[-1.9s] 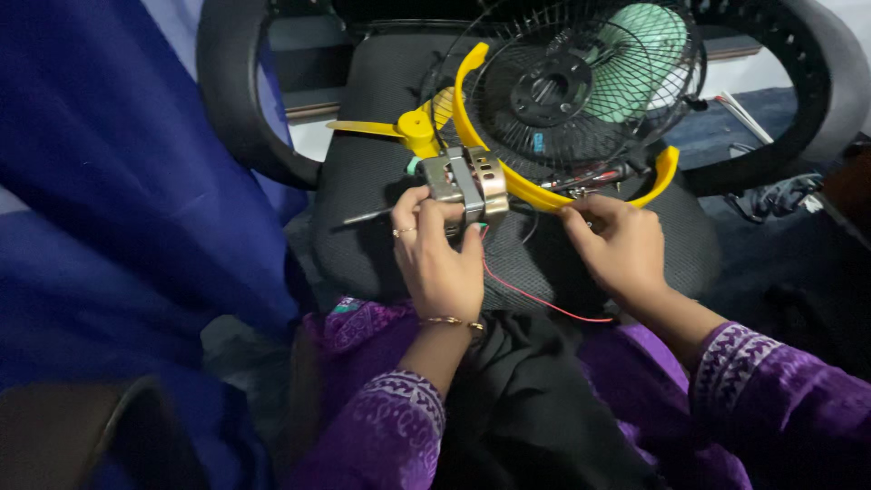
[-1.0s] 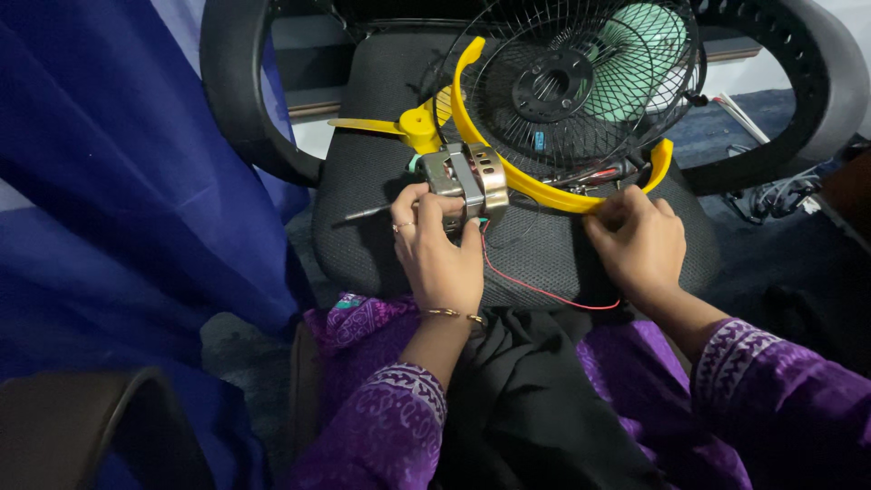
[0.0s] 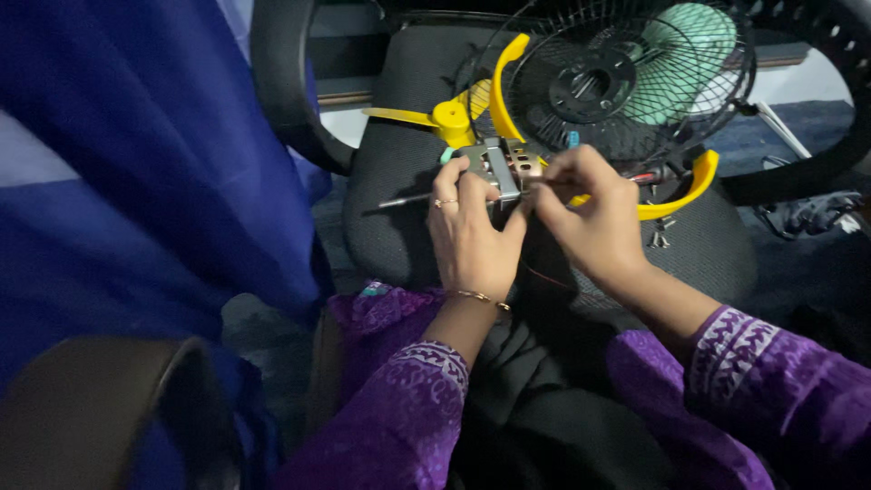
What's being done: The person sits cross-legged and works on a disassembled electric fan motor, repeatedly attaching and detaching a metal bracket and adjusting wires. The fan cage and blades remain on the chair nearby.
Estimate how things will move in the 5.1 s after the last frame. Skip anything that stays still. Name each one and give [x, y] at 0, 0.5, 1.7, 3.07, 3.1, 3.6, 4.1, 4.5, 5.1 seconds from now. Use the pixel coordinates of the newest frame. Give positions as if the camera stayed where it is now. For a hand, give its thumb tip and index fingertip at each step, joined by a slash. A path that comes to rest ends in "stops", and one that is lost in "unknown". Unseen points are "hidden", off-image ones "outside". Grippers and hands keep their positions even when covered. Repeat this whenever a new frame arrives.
right hand: [540, 185]/[553, 177] [535, 187]/[552, 178] [534, 193]/[530, 160] stops

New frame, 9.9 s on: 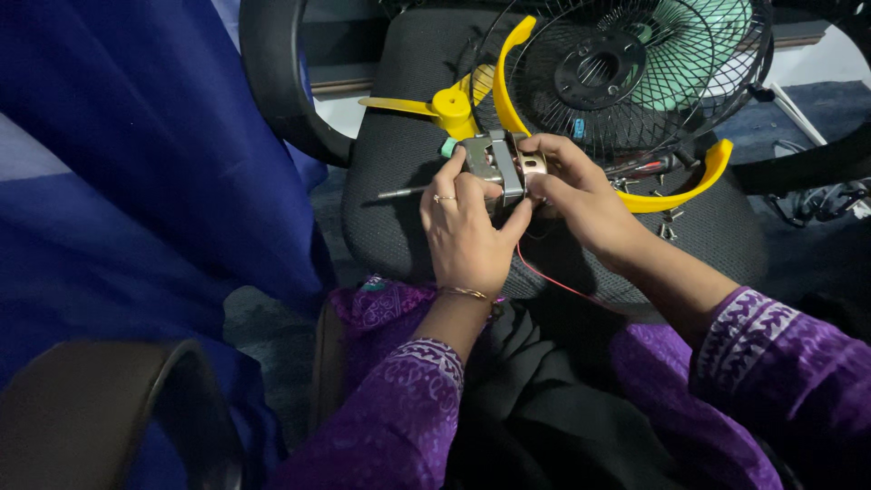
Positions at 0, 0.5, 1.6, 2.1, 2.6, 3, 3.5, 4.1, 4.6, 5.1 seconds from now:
left hand: [527, 205]/[490, 188] [525, 208]/[491, 190] [525, 208]/[489, 188] [526, 211]/[491, 195] [524, 209]/[491, 193] [496, 189]/[465, 173] [493, 195]/[477, 135] stops

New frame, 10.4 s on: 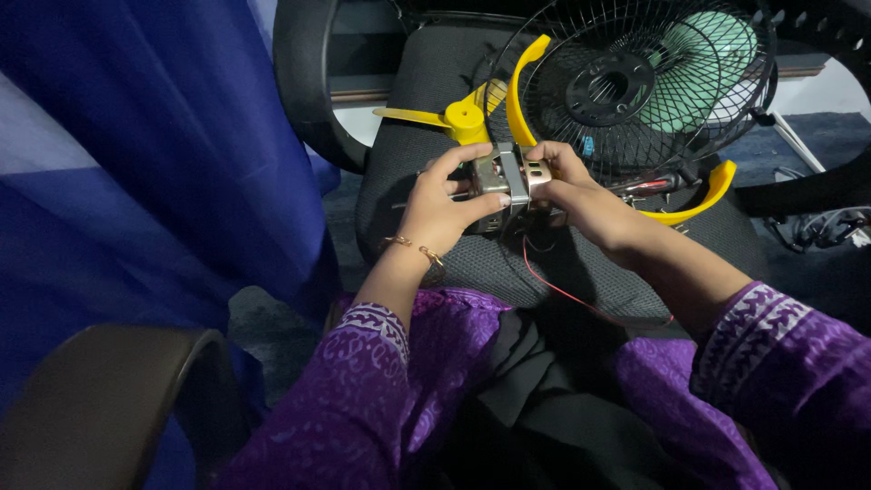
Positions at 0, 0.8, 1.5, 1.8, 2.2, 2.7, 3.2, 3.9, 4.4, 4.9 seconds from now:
left hand: [502, 206]/[488, 148] [501, 208]/[487, 152] [501, 208]/[487, 151] [503, 209]/[490, 153] [502, 209]/[487, 151] [502, 208]/[487, 149] [507, 203]/[487, 144] [512, 206]/[450, 118] [501, 160]/[446, 150] [512, 188]/[456, 135]
right hand: [535, 189]/[528, 158] [538, 194]/[530, 162] [534, 192]/[527, 162] [534, 193]/[526, 165] [535, 193]/[528, 163] [537, 198]/[529, 163] [546, 183]/[532, 161] [563, 188]/[543, 146] [568, 164]/[547, 158] [614, 127]/[600, 148]

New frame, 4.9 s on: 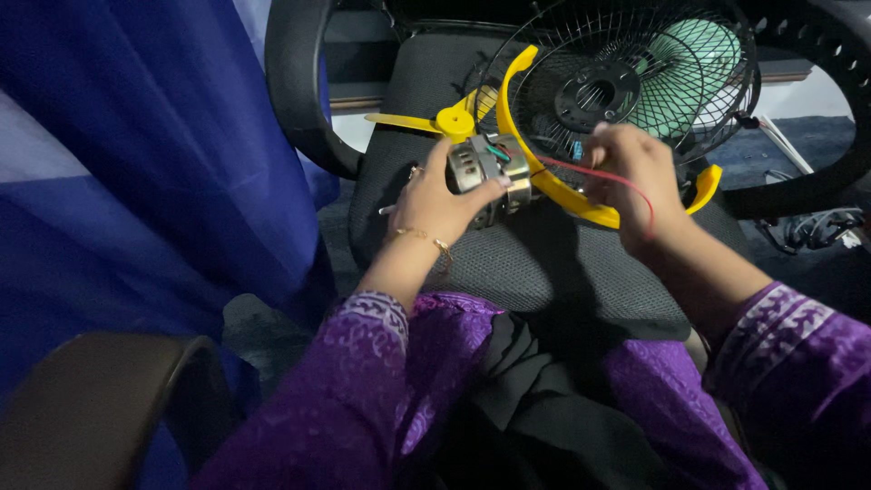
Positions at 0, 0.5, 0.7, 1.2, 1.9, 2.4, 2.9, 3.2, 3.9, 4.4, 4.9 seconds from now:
metal fan motor with wires: [490, 173] [486, 169] [488, 169] [485, 170] [487, 170] [488, 169] [487, 170] [485, 170] [507, 190] stops
left hand: [504, 189]/[449, 137] [502, 181]/[457, 140] [506, 187]/[443, 133] [503, 187]/[440, 135] [503, 188]/[439, 134] [503, 189]/[442, 135] [505, 190]/[441, 134] [508, 213]/[437, 135] [516, 234]/[468, 160] [498, 233]/[460, 149] [490, 208]/[479, 157]
right hand: [603, 128]/[590, 148] [537, 192]/[527, 165] [547, 195]/[542, 189] [618, 227]/[620, 219] [637, 201]/[626, 202] [630, 207]/[622, 205] [629, 196]/[635, 200] [657, 182]/[662, 193] [552, 185]/[550, 184] [565, 181]/[564, 175] [563, 182]/[562, 175]

